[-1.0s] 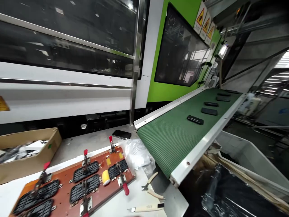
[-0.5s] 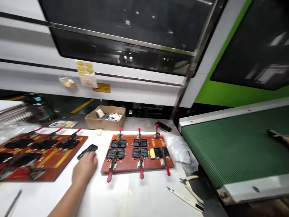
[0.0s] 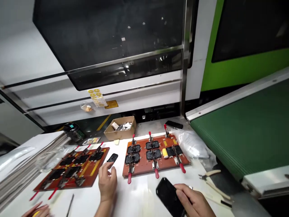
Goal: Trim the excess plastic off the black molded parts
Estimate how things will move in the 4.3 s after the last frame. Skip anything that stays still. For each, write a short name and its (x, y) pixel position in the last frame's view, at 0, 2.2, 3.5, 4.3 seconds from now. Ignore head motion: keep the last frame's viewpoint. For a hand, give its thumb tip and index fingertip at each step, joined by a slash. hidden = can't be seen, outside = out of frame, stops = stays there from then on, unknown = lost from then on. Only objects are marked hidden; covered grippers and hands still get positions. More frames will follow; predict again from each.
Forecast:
black molded plastic part: (169, 196) (172, 142) stops
red-handled toggle clamp: (166, 131) (166, 131) (172, 135) (170, 134)
left hand: (113, 168)/(114, 165) (126, 141)/(125, 140) (124, 150)/(126, 152) (123, 151)/(125, 152)
right hand: (178, 189)/(171, 193) (176, 153)/(174, 153) (162, 127)/(166, 125) (147, 134)/(151, 133)

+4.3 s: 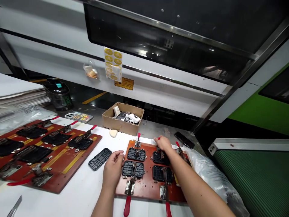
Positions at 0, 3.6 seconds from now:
black molded plastic part: (161, 158) outside
red-handled toggle clamp: (159, 145) (164, 142)
left hand: (124, 152)/(123, 152) outside

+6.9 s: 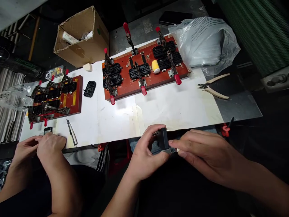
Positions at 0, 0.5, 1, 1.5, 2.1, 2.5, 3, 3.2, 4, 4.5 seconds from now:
black molded plastic part: (163, 139) (163, 140) (165, 142) (170, 149) (162, 138) (178, 122) (162, 137) (163, 138) (170, 147) (143, 112)
cream-handled craft knife: (175, 150) (175, 148) (177, 144) (190, 132) (194, 137) (208, 130) (181, 142) (177, 146) (194, 104) (184, 101)
left hand: (170, 150)/(166, 128) (171, 152)/(166, 129) (173, 154)/(169, 132) (179, 163)/(177, 136) (167, 140)/(155, 120) (158, 134)/(154, 122) (166, 147)/(166, 124) (165, 150)/(168, 125) (178, 159)/(178, 133) (143, 117)/(132, 106)
right hand: (183, 153)/(169, 145) (183, 152)/(169, 145) (183, 147)/(170, 139) (179, 136)/(181, 137) (178, 146)/(172, 131) (186, 128)/(192, 138) (186, 145)/(172, 136) (183, 149)/(171, 143) (194, 105)/(189, 103) (159, 77)/(156, 74)

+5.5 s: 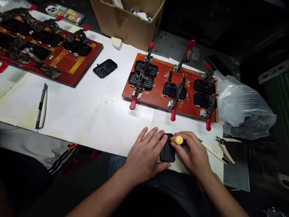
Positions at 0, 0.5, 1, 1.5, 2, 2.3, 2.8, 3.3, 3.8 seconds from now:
black molded plastic part: (168, 148) (168, 147) (169, 148) (168, 147) (171, 151) stops
yellow-handled deburring tool: (177, 140) (178, 141) (178, 147) (177, 148) (184, 164) (186, 165) (181, 146) (186, 170) (179, 156)
right hand: (173, 144)/(174, 138) (172, 141)/(176, 138) (172, 145)/(173, 142) (179, 154)/(175, 150) (182, 166)/(175, 162) (181, 163)/(177, 157) (182, 156)/(178, 150) (183, 162)/(178, 157) (181, 159)/(178, 151)

